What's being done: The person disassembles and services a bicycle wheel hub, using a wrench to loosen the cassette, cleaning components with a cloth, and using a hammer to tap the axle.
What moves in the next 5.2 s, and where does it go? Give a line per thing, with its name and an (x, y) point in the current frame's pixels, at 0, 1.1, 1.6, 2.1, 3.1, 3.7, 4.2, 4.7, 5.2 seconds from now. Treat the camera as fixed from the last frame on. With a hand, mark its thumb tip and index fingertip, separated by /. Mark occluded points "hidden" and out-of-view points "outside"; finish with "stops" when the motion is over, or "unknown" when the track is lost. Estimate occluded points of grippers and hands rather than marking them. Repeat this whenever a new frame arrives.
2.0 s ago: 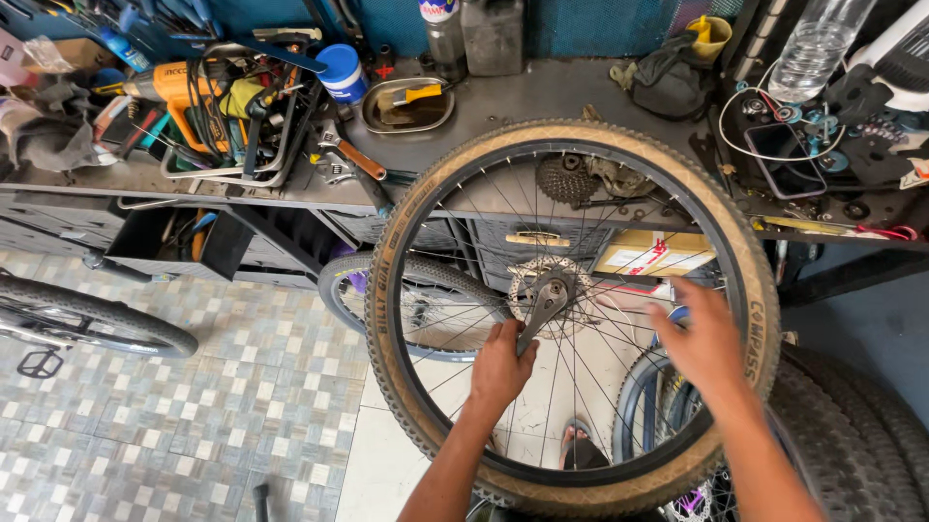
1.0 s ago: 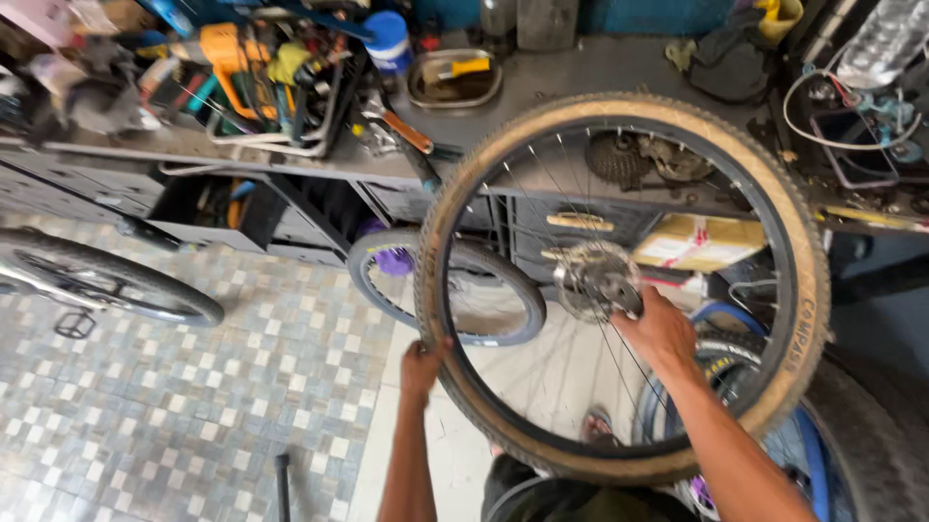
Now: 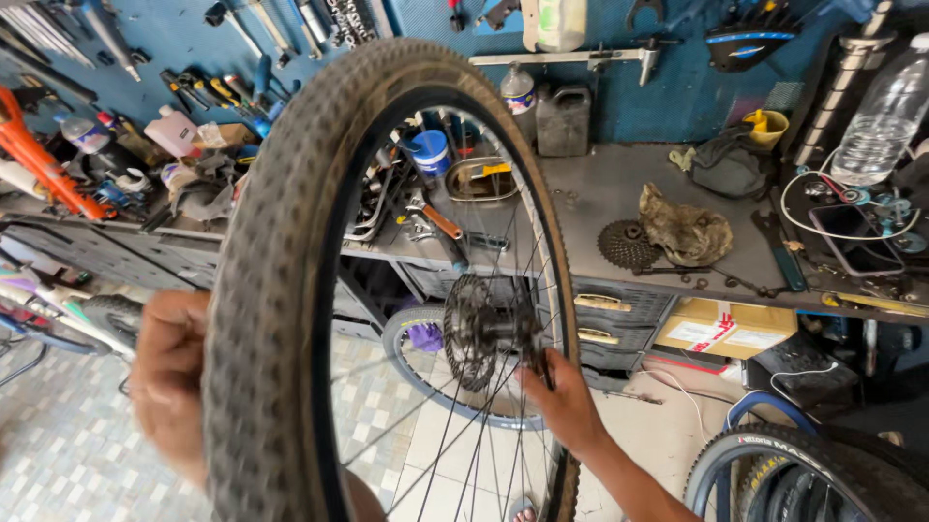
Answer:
tan-wall bicycle wheel with disc rotor: (428, 312) (424, 327) (426, 330) (422, 330) (436, 326) (429, 332) stops
flat dark cone wrench: (537, 355) (525, 347) (531, 344) (598, 342) hidden (745, 266) stops
left hand: (146, 384)/(225, 317) (450, 337)/(461, 327) (452, 323)/(460, 346) (446, 337)/(459, 319) (463, 343)/(464, 323) (461, 334)/(466, 338) (462, 318)/(460, 348) (460, 326)/(462, 340) (458, 335)/(464, 319)
right hand: (521, 374)/(522, 374) (528, 387)/(531, 373) (535, 377)/(540, 365) (619, 372)/(618, 370) (628, 262)/(628, 239) (540, 346)/(538, 323) stops

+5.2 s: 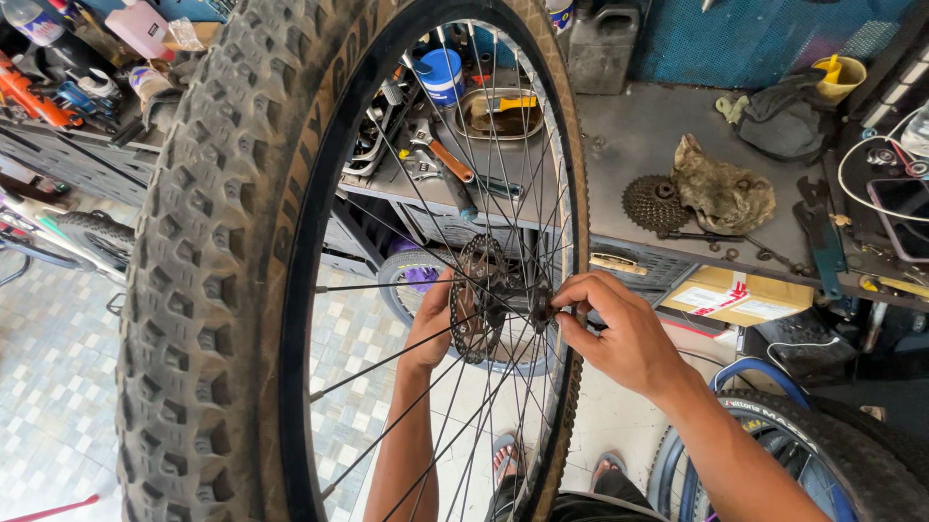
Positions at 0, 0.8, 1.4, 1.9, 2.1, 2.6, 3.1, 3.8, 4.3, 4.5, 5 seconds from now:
small metal axle nut: (556, 307) (560, 306) (558, 306) (559, 304) (560, 302) (560, 302) (557, 309) (556, 302) (560, 300) (561, 302) (574, 298)
left hand: (464, 302)/(471, 284) (461, 306)/(475, 275) (460, 299)/(470, 274) (465, 279)/(469, 301) (467, 285)/(465, 299) (464, 300)/(470, 278) (465, 296)/(478, 281) (463, 281)/(465, 306) (471, 296)/(475, 290) (466, 278)/(469, 309) (472, 290)/(475, 294)
right hand: (561, 324)/(562, 303) (564, 322)/(565, 300) (563, 321)/(565, 297) (563, 318)/(565, 296) (562, 319)/(565, 295) (562, 317)/(567, 294) (559, 322)/(563, 301) (559, 319)/(565, 294) (561, 317)/(567, 292) (562, 318)/(567, 293) (575, 313)/(581, 292)

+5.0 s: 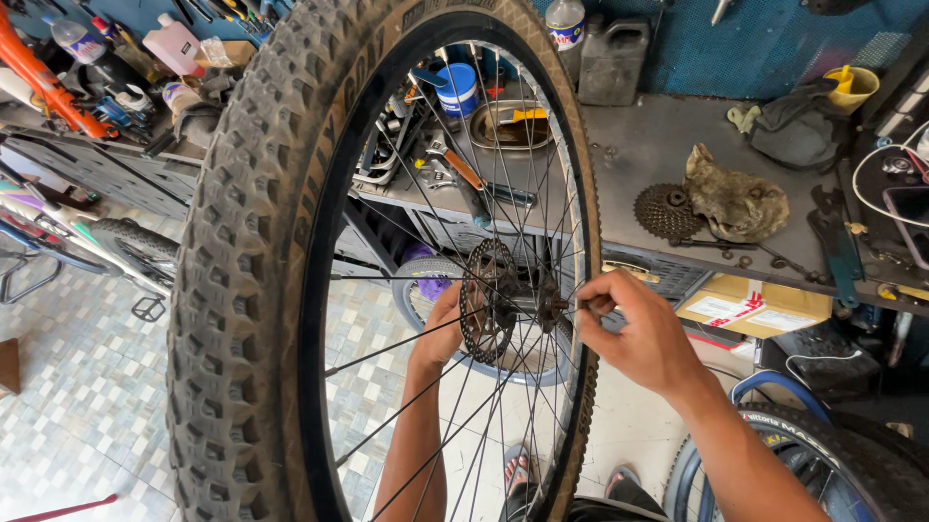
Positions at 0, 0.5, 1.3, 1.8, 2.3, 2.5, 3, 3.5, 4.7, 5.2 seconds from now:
tan-wall bicycle wheel with disc rotor: (440, 297) (438, 295) (447, 278) (443, 287) (430, 302) (447, 309) (380, 339) (343, 443) (443, 436) (444, 443)
ball-peen hammer with grey and blue handle: (469, 193) (469, 193) (469, 193) (469, 193) (469, 193) (469, 193) (469, 193) (469, 193) (469, 193) (477, 244)
adjustable wrench with orange handle: (457, 162) (457, 162) (457, 162) (457, 162) (457, 162) (457, 162) (457, 162) (457, 162) (520, 175) hidden
small metal axle nut: (581, 303) (610, 286) (771, 259) hidden hidden hidden hidden hidden hidden hidden
left hand: (481, 294)/(485, 298) (482, 293)/(488, 298) (375, 270)/(394, 281) (162, 401)/(226, 354) outside/(181, 407) outside/(208, 414) outside/(114, 466) (338, 502)/(294, 440) (438, 457)/(393, 458) (441, 453)/(398, 454)
right hand: (581, 318)/(587, 297) (606, 299)/(613, 283) (777, 258)/(786, 246) (655, 301)/(672, 291) (589, 348)/(573, 365) (578, 351)/(571, 364) (528, 384)/(525, 401) (496, 239)/(505, 229) (561, 181)/(580, 182) (468, 200)/(483, 180)

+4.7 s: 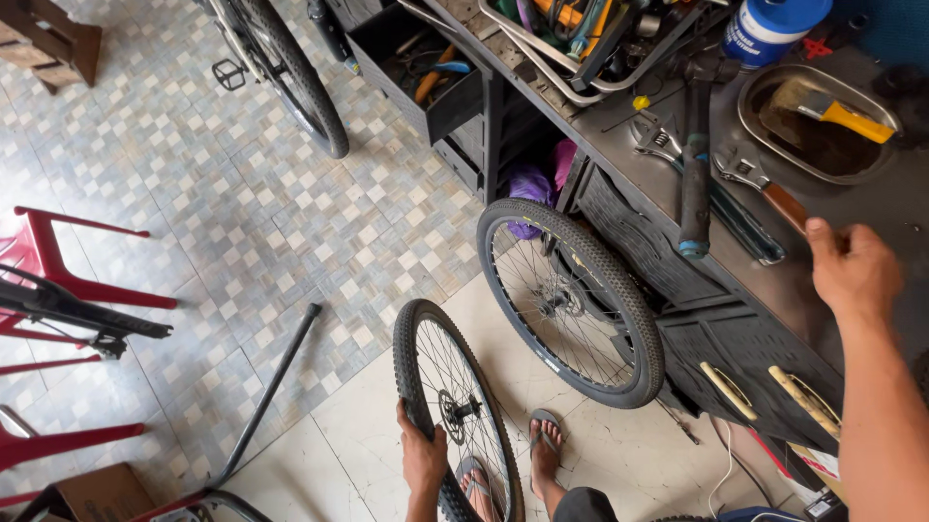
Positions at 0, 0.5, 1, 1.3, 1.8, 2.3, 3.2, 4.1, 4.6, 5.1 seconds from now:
tan-wall bicycle wheel with disc rotor: (457, 416) (449, 428) (415, 452) (410, 452) (452, 411) (451, 416) (454, 415) (448, 431) stops
ball-peen hammer with grey and blue handle: (697, 152) (675, 254) (644, 398) (543, 427) (529, 433) (556, 415) (582, 409) (605, 455) (620, 507) (751, 506)
adjustable wrench with orange handle: (772, 193) hidden hidden hidden hidden hidden hidden hidden hidden (768, 237)
dark metal hub axle: hidden hidden hidden hidden hidden hidden hidden (395, 461) (427, 419) (634, 408)
left hand: (438, 429)/(394, 400) (444, 426)/(400, 400) (414, 465)/(361, 451) (423, 486)/(375, 472) (435, 424)/(439, 415) (452, 413)/(462, 409) (449, 414)/(463, 412) (398, 456)/(395, 452) (430, 440)/(423, 414) (654, 442)/(651, 408)
right hand: (816, 233)/(835, 247) (663, 176)/(701, 160) (657, 358)/(657, 336) (541, 437)/(542, 427) (525, 418)/(524, 422) (553, 401)/(555, 403) (579, 400)/(577, 402) (600, 448)/(600, 454) (619, 518)/(623, 512) (723, 521)/(743, 505)

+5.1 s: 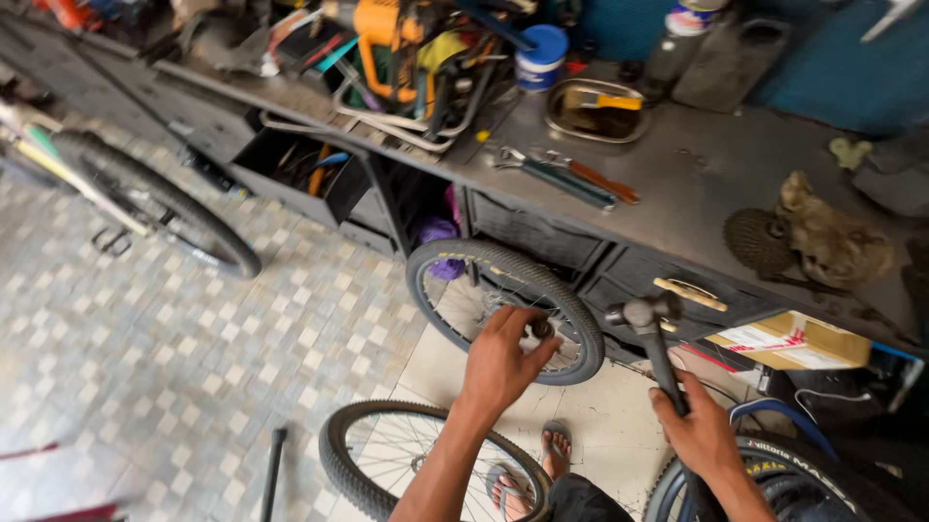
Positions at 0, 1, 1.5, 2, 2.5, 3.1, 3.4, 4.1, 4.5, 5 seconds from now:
tan-wall bicycle wheel with disc rotor: (433, 467) (464, 414) (437, 429) (433, 439) (438, 443) (416, 413) (385, 430) (505, 420) (513, 424) (467, 451)
ball-peen hammer with grey and blue handle: (663, 370) (750, 251) (717, 219) (725, 249) stops
dark metal hub axle: (540, 329) (634, 231) stops
left hand: (556, 341)/(543, 317) (509, 443)/(505, 428) (455, 446)/(451, 435) (435, 474)/(440, 440) (416, 436)/(383, 419) (379, 443)/(332, 418) (399, 443)/(352, 415) (478, 477)/(466, 437) (513, 456)/(503, 429) (469, 475)/(461, 446)
right hand: (655, 396)/(667, 378) (752, 279)/(769, 243) (695, 288)/(710, 258) outside/(674, 503) outside/(646, 505) (626, 497)/(625, 479) outside/(640, 508) (702, 473)/(699, 452) (736, 336)/(725, 325) (684, 341)/(674, 331)

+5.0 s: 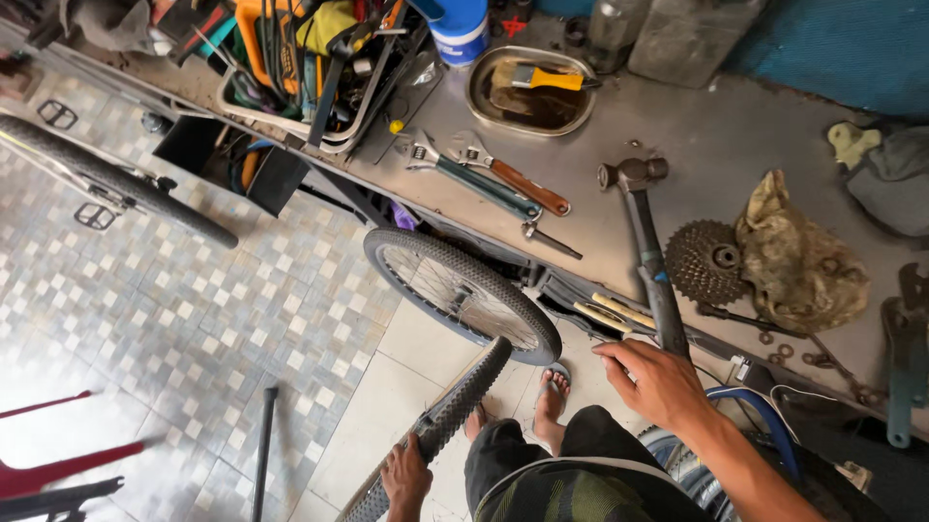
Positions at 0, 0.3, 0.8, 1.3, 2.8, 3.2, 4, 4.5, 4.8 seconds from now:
tan-wall bicycle wheel with disc rotor: (431, 428) (414, 437) (375, 446) (376, 441) (470, 400) (437, 370) (510, 382) stops
left hand: (419, 464)/(413, 435) (417, 458)/(412, 435) (391, 464)/(388, 444) (384, 465)/(377, 436) (441, 346)/(450, 329) (426, 328)/(439, 301) (696, 468)/(699, 464) (783, 430)/(771, 455) (745, 431)/(758, 412)
right hand: (606, 364)/(598, 349) (574, 360)/(574, 338) (490, 323)/(491, 289) (454, 329)/(452, 293) (617, 432)/(628, 404) (628, 493)/(640, 466) (840, 517)/(846, 492) (874, 505)/(869, 483) (779, 511)/(817, 456)

